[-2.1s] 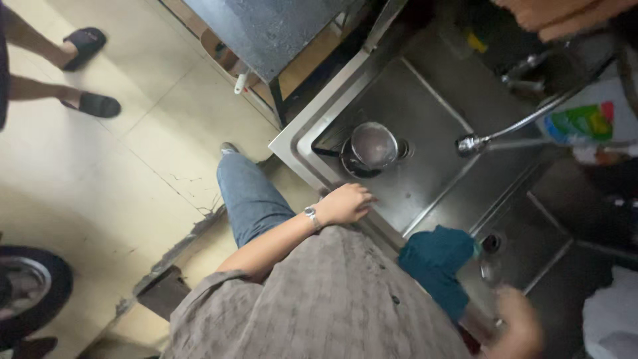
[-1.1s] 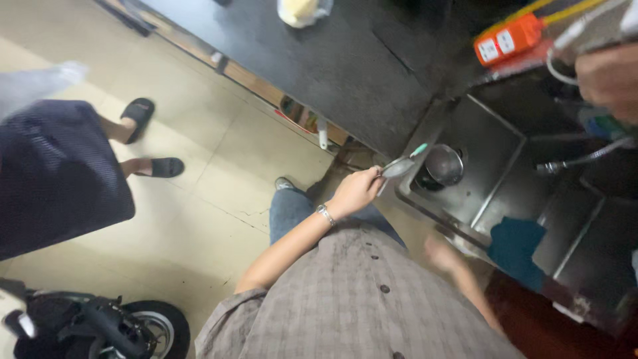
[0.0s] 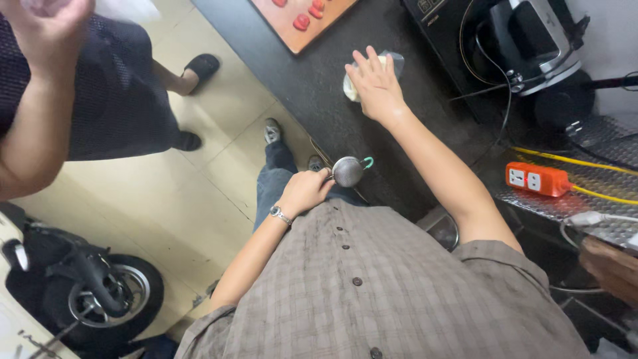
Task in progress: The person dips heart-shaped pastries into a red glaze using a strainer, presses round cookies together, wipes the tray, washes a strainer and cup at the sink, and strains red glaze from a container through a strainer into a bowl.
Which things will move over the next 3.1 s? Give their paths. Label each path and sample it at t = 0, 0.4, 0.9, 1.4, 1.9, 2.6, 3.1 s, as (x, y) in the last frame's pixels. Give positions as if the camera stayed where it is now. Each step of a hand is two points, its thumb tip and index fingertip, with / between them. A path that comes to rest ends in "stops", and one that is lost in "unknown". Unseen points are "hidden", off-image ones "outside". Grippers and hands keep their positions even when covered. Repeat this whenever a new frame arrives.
small metal strainer with green handle: (347, 172) (336, 144) (336, 143) (329, 142) (322, 150) (318, 170) (316, 167)
piping bag filled with cream: (356, 82) (363, 84) (381, 87) (401, 108) (412, 102) (429, 125) (426, 114)
left hand: (333, 183)/(327, 178) (319, 155)/(315, 151) (316, 151)/(315, 145) (311, 150)/(310, 144) (307, 161)/(306, 155) (304, 184)/(302, 177) (303, 182)/(301, 175)
right hand: (366, 94)/(349, 67) (364, 106)/(366, 81) (380, 83)/(391, 78) (427, 101)/(414, 103) (447, 100)/(426, 94) (454, 102)/(444, 116) (454, 93)/(445, 110)

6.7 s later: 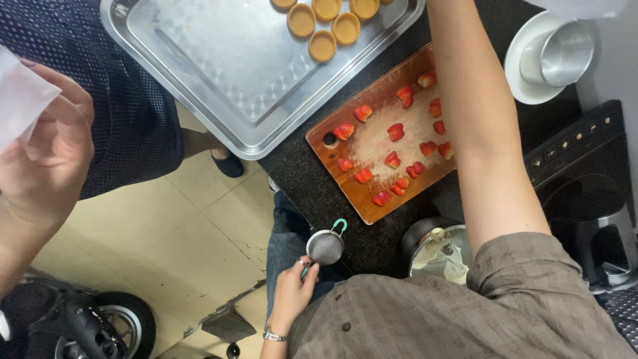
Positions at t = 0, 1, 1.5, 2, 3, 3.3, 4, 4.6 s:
small metal strainer with green handle: (325, 247) (325, 246) (324, 245) (314, 239) (239, 294) (225, 303) (116, 327) outside
piping bag filled with cream: hidden hidden hidden hidden (471, 216) (453, 264) (450, 266) hidden
left hand: (317, 266)/(314, 264) (317, 265)/(314, 265) (316, 264)/(313, 264) (306, 259)/(304, 255) (244, 302)/(245, 297) (230, 309)/(231, 308) (121, 334)/(124, 331) (7, 303)/(12, 295)

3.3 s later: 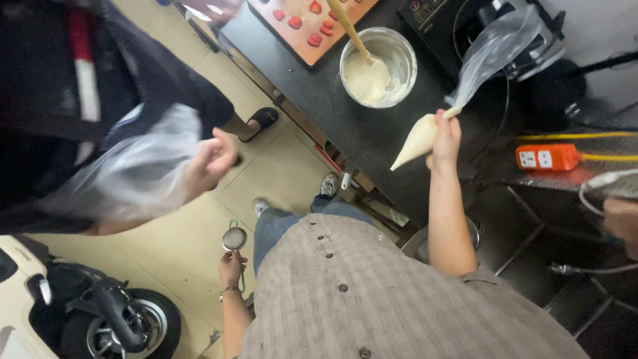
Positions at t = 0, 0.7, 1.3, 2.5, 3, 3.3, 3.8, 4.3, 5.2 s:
small metal strainer with green handle: (234, 238) (142, 267) (55, 225) outside outside outside outside outside outside
left hand: (238, 242)/(241, 247) (146, 271)/(149, 273) (59, 235)/(64, 234) outside outside outside outside outside outside
right hand: (441, 109)/(436, 107) (374, 206)/(372, 206) (239, 222)/(245, 228) (61, 62)/(71, 66) outside outside outside outside outside

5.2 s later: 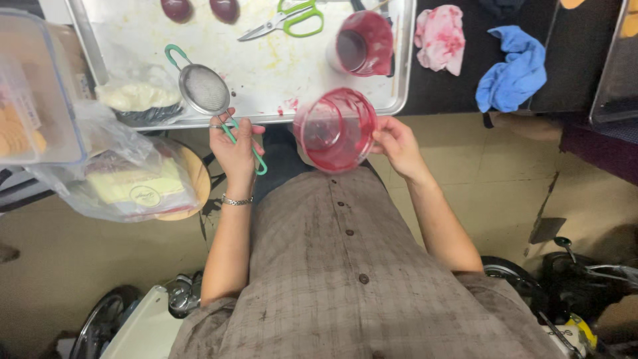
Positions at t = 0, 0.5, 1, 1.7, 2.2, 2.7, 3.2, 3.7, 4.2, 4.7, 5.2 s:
small metal strainer with green handle: (204, 90) (223, 89) (209, 84) (257, 83) (300, 76) (301, 75) (295, 71) (295, 69) (295, 65) stops
wide clear measuring cup stained with red glaze: (336, 130) (274, 67) stops
tall plastic beaker of red glaze: (361, 44) (361, 44) (365, 50) (374, 77) (328, 73) (302, 69) (287, 64) (280, 63) (284, 56) (284, 49) (290, 47)
left hand: (247, 117)/(235, 111) (245, 135)/(242, 124) (238, 123)/(236, 119) (274, 136)/(272, 124) (300, 132)/(302, 121) (299, 134)/(302, 115) (296, 130)/(299, 109) (295, 128)/(298, 107) (296, 125)/(298, 102) (296, 125)/(299, 102) (299, 125)/(302, 107)
right hand: (378, 131)/(372, 129) (357, 108)/(358, 101) (339, 69)/(375, 41) (358, 82)/(407, 30) (364, 101)/(352, 36) (362, 87)/(332, 35) (352, 80)/(315, 29) (353, 78)/(318, 26) (353, 74)/(307, 23) (349, 71)/(308, 24) (361, 75)/(303, 26)

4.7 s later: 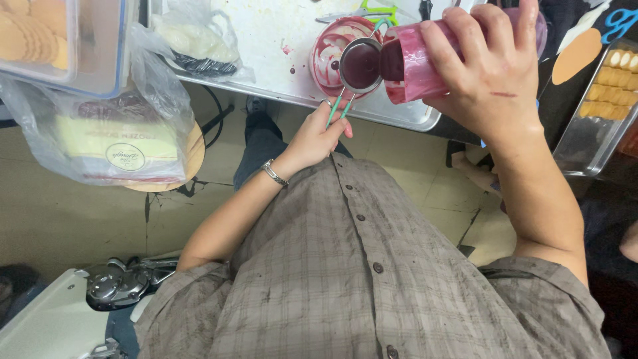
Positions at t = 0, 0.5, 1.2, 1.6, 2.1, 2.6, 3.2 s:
right hand: (437, 87)/(439, 37) (438, 94)/(424, 36) (434, 85)/(413, 34) (429, 83)/(409, 38) (428, 84)/(408, 39) (430, 81)/(409, 35) (432, 82)/(411, 33)

